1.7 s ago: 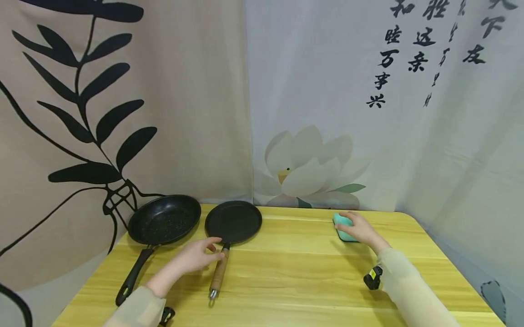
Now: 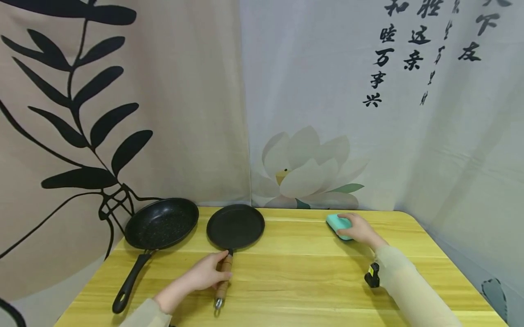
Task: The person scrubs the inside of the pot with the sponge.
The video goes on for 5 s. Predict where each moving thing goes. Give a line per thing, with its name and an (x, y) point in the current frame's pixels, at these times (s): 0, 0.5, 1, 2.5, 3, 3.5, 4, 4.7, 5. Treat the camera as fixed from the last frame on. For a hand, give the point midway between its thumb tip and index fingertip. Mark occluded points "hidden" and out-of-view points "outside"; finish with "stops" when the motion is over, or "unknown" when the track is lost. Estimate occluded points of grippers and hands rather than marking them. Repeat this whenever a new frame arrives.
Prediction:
small black pan with wooden handle: (235, 231) (242, 232) (249, 233) (268, 233) stops
turquoise sponge: (340, 227) (336, 224) (328, 223) (310, 222) (304, 225) (298, 231) (294, 235) (292, 238) (289, 239)
left hand: (226, 262) (232, 264) (239, 265) (261, 264) stops
right hand: (331, 222) (328, 221) (321, 220) (304, 221) (297, 225) (292, 231) (288, 236) (286, 239) (283, 240)

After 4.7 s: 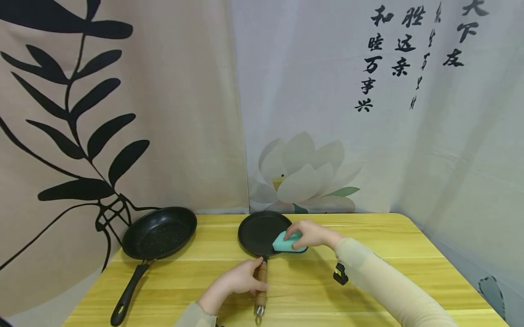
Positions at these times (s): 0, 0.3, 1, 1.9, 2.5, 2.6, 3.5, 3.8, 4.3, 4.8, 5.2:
turquoise sponge: (290, 243) (287, 243) (283, 245) (276, 246) (273, 246) (273, 246) (272, 245) (271, 243) (269, 242) stops
right hand: (284, 243) (281, 245) (277, 248) (269, 249) (266, 248) (266, 248) (265, 247) (266, 246) (263, 244) (259, 244) (258, 244)

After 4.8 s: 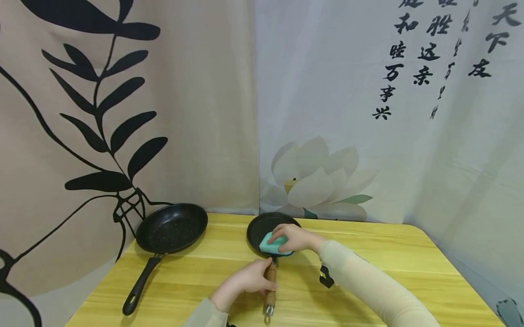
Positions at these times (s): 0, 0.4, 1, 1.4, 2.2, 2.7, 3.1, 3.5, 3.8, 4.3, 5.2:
turquoise sponge: (277, 244) (276, 243) (274, 243) (271, 241) (266, 238) (265, 237) (264, 236) (263, 233) (262, 233) (261, 230) (262, 225)
right hand: (268, 246) (267, 246) (265, 245) (262, 244) (257, 242) (254, 241) (253, 240) (252, 238) (252, 236) (251, 234) (251, 229)

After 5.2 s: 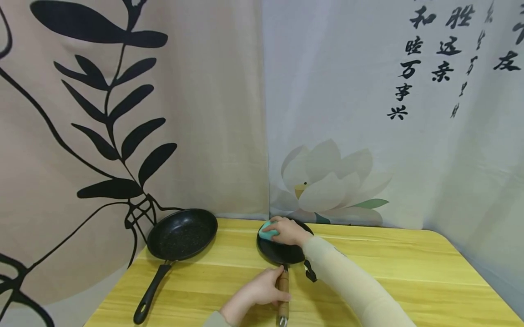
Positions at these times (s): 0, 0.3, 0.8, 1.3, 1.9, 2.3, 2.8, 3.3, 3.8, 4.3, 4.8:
turquoise sponge: (272, 231) (273, 230) (275, 228) (283, 228) (289, 229) (291, 230) (292, 235) (292, 238) (292, 242) stops
right hand: (261, 235) (263, 234) (265, 231) (272, 228) (279, 227) (280, 229) (281, 234) (281, 238) (281, 242) stops

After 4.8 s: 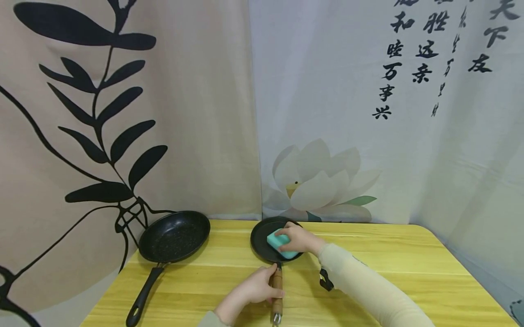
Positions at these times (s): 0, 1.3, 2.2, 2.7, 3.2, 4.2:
turquoise sponge: (282, 243) (271, 245) (269, 245) (266, 240) (267, 236) (269, 232)
right hand: (271, 243) (262, 244) (260, 246) (257, 241) (257, 237) (260, 233)

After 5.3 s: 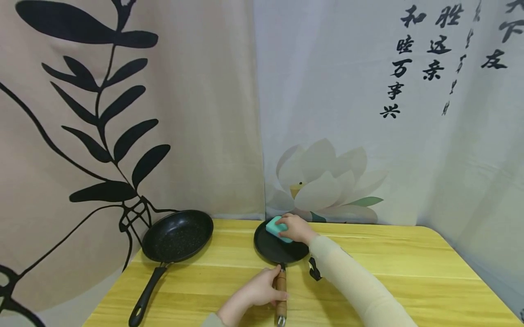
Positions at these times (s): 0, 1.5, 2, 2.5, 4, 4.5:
turquoise sponge: (280, 229) (289, 237) (288, 240) (288, 243) (275, 245) (272, 244)
right hand: (272, 230) (280, 238) (280, 242) (279, 244) (266, 247) (263, 245)

